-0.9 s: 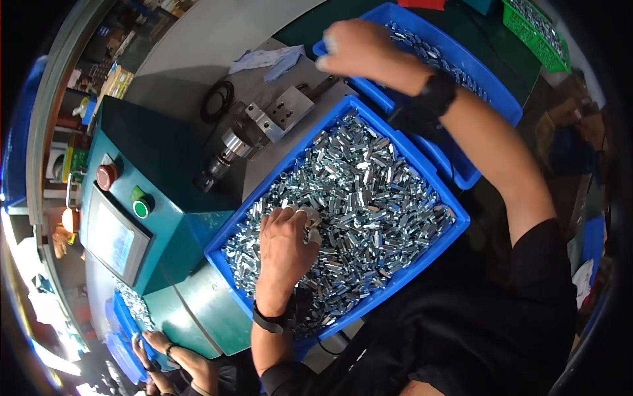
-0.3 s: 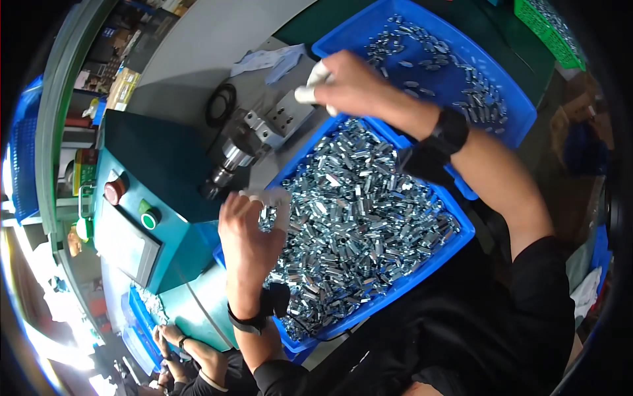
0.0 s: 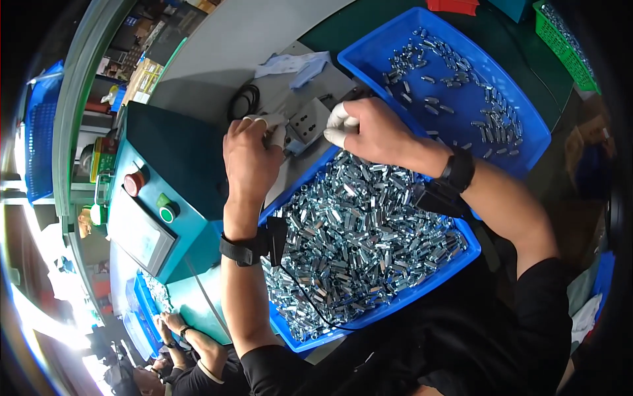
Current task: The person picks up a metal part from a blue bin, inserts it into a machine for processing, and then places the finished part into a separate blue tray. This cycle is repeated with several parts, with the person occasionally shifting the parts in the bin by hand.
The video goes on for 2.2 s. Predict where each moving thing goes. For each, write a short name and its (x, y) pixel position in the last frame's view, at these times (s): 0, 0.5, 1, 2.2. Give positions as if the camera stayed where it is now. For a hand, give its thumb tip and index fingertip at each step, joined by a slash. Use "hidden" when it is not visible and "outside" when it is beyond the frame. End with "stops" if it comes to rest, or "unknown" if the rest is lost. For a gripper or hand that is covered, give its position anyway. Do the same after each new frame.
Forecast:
small silver metal part: (269, 135) (268, 148) hidden hidden
left hand: (269, 142)/(267, 132) (266, 151)/(265, 138) (329, 232)/(317, 223) (323, 232)/(319, 225)
right hand: (327, 134)/(333, 127) (335, 141)/(336, 132) (318, 173)/(298, 159) (301, 166)/(288, 154)

